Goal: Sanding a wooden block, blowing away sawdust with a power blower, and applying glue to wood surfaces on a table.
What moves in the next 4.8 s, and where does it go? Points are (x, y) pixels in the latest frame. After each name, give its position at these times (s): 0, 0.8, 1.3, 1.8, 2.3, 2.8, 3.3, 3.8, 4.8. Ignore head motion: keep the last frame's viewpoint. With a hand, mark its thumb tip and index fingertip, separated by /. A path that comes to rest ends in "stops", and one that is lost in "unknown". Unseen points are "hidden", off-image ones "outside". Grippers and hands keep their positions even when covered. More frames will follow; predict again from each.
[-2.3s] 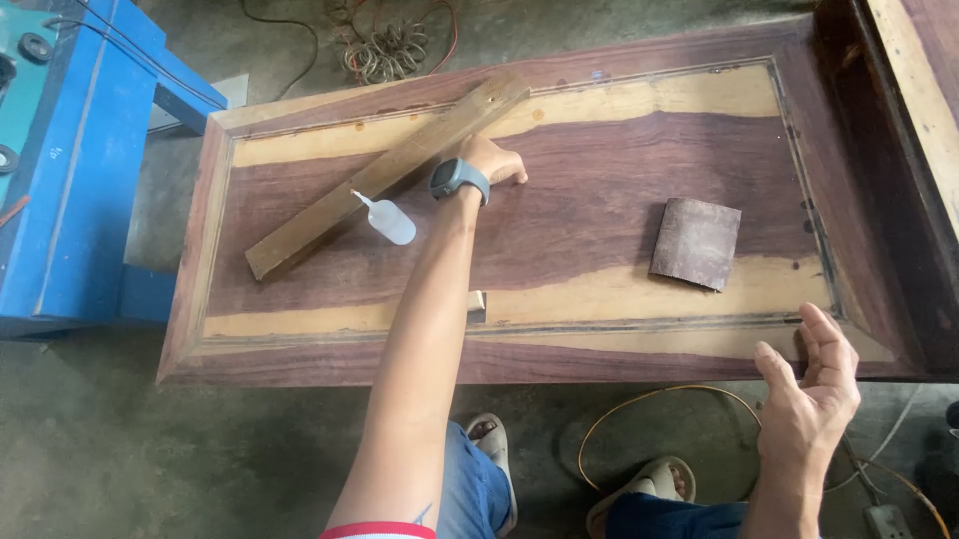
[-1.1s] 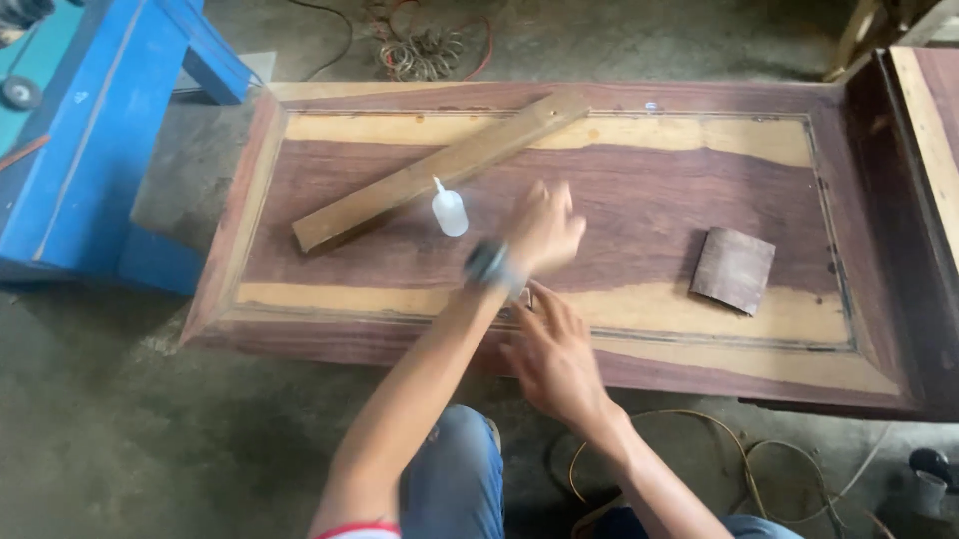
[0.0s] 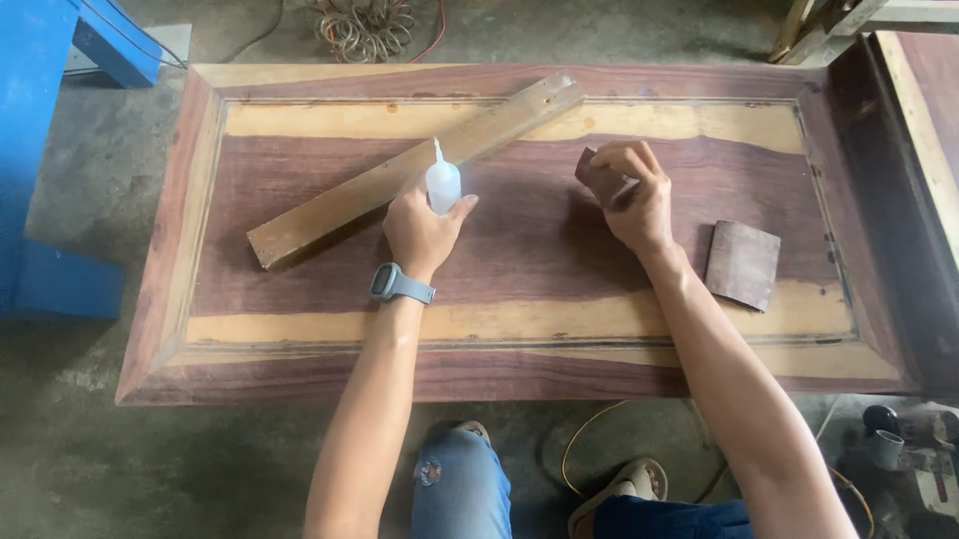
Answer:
small wooden sanding block wrapped in sandpaper: (604, 177) (602, 186) (605, 183) (675, 264) (659, 299) (665, 310) (666, 313) (666, 313) (661, 305)
left hand: (474, 196)/(442, 185) (475, 194)/(444, 182) (474, 193)/(439, 180) (474, 194)/(435, 176) (466, 198)/(418, 191) (567, 195)/(555, 191) (565, 189)/(557, 188) (572, 182)/(557, 183) (566, 187)/(541, 184)
right hand: (589, 172)/(594, 169) (586, 175)/(588, 177) (595, 171)/(596, 175) (661, 293)/(668, 271) (658, 320)/(676, 283) (668, 332)/(683, 296) (669, 336)/(684, 301) (669, 333)/(685, 303) (662, 325)/(677, 300)

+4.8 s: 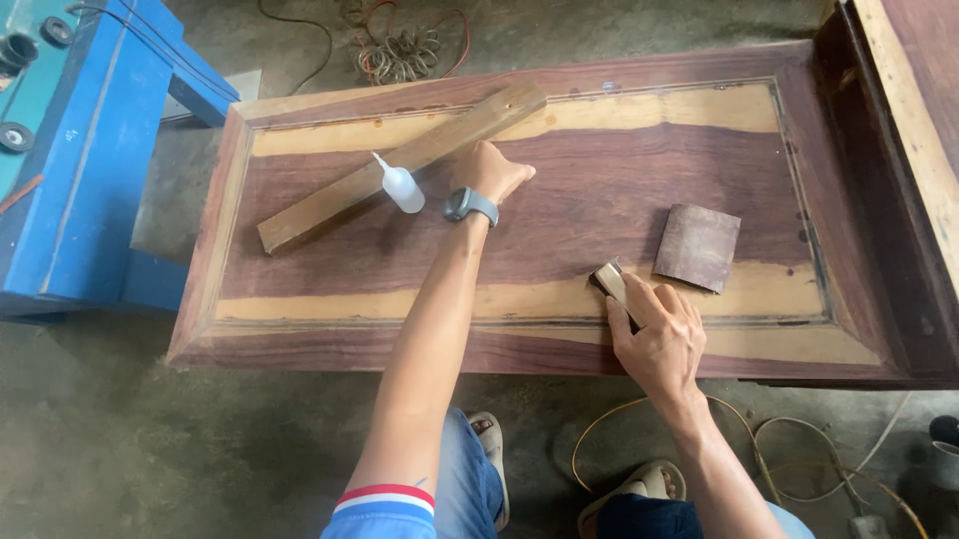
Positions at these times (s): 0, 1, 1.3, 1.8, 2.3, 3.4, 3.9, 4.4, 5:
small wooden sanding block wrapped in sandpaper: (613, 286) (614, 287) (612, 284) (613, 285) (613, 286) (612, 285) (602, 280) (560, 208) (557, 201)
left hand: (521, 179)/(504, 178) (523, 177)/(507, 183) (507, 190)/(502, 190) (504, 190)/(499, 190) (505, 191)/(498, 193) (505, 200)/(502, 194) (505, 197)/(502, 195) (493, 174)/(498, 179) (497, 160)/(499, 175)
right hand: (610, 304)/(624, 279) (610, 301)/(624, 278) (608, 301)/(623, 277) (609, 301)/(622, 278) (609, 302)/(623, 277) (608, 302)/(621, 278) (600, 302)/(612, 268) (557, 224)/(565, 203) (555, 205)/(563, 180)

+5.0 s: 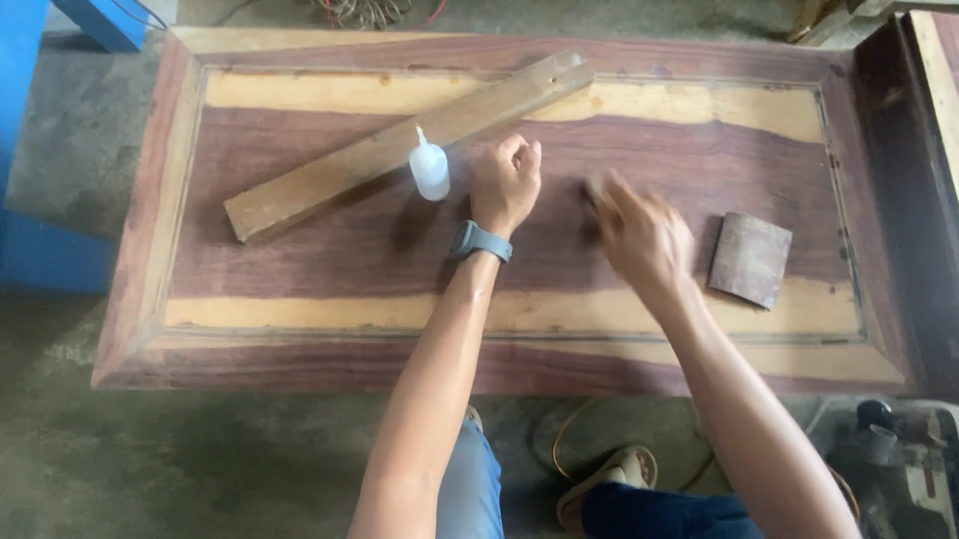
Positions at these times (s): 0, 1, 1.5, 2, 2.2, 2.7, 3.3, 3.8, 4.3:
small wooden sanding block wrapped in sandpaper: (599, 199) (580, 164) (583, 150) (597, 134) (566, 210) (569, 201) (606, 118) (614, 119) (727, 140)
left hand: (534, 146)/(529, 162) (524, 139)/(522, 160) (523, 144)/(524, 162) (526, 141)/(523, 158) (525, 143)/(526, 165) (510, 132)/(522, 159) (508, 129)/(521, 159) (491, 123)/(513, 148) (506, 125)/(516, 157)
right hand: (598, 204)/(606, 176) (576, 168)/(583, 151) (587, 156)/(593, 134) (601, 155)/(617, 138) (581, 229)/(587, 234) (581, 224)/(592, 223) (614, 145)/(625, 126) (609, 146)/(633, 118) (733, 156)/(755, 137)

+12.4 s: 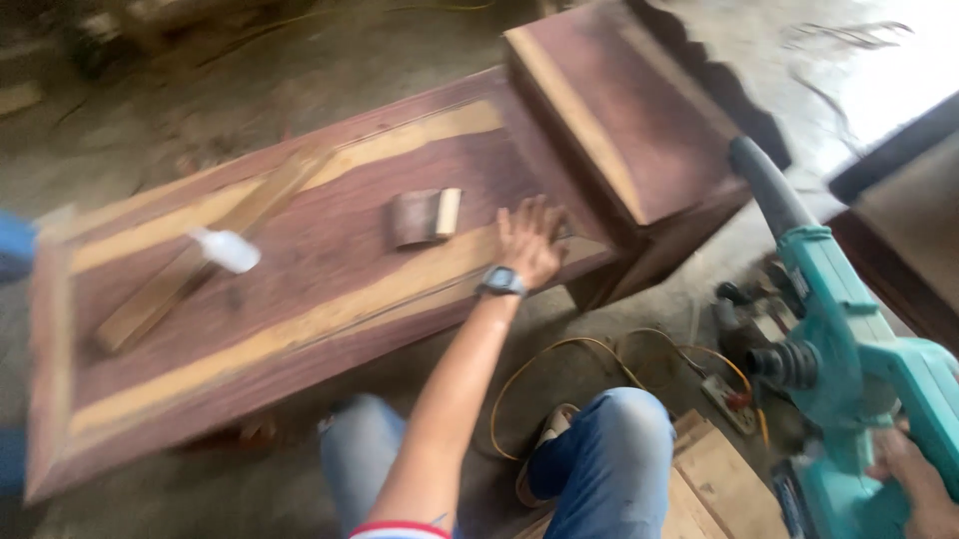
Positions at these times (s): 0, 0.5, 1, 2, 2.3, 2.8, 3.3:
teal cordless power blower: hidden hidden (537, 372) (389, 431) (410, 434) (244, 417) (240, 395)
left hand: (567, 240)/(564, 208) (507, 316)/(499, 274) (141, 425)/(96, 427) (134, 428)/(117, 405) (199, 398)/(174, 369) (89, 393)/(42, 392) (103, 389)/(61, 382)

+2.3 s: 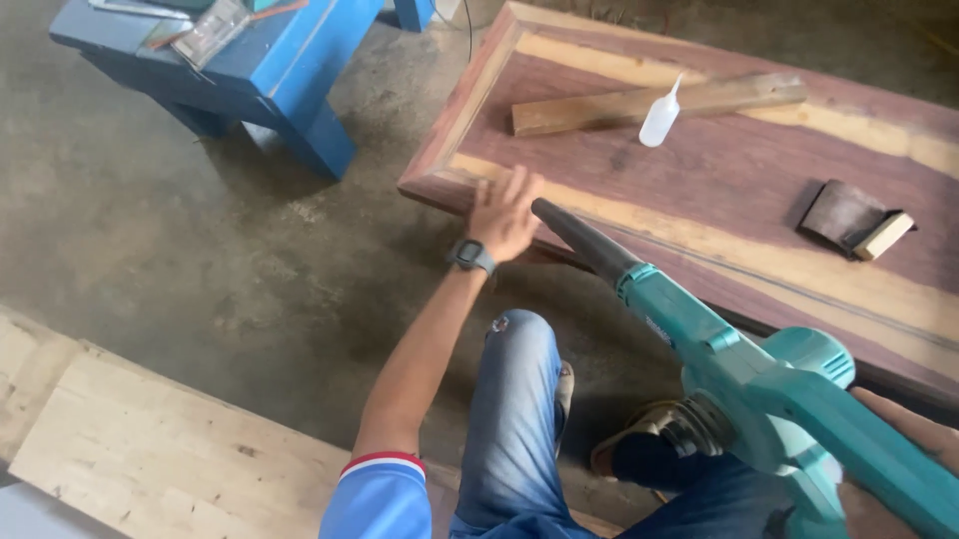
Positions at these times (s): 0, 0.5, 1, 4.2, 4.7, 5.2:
small translucent glue bottle: (659, 120) (659, 120) (659, 120) (659, 120) (662, 137) (502, 198)
teal cordless power blower: (757, 389) (715, 263) (710, 242) hidden hidden hidden
left hand: (532, 207)/(531, 171) (468, 142)/(442, 117) (478, 147)/(456, 119) (639, 153)/(605, 116) (678, 152)/(643, 138) (521, 207)/(492, 197)
right hand: (830, 464)/(856, 382) (742, 321)/(774, 258) (736, 277)/(762, 221) unknown

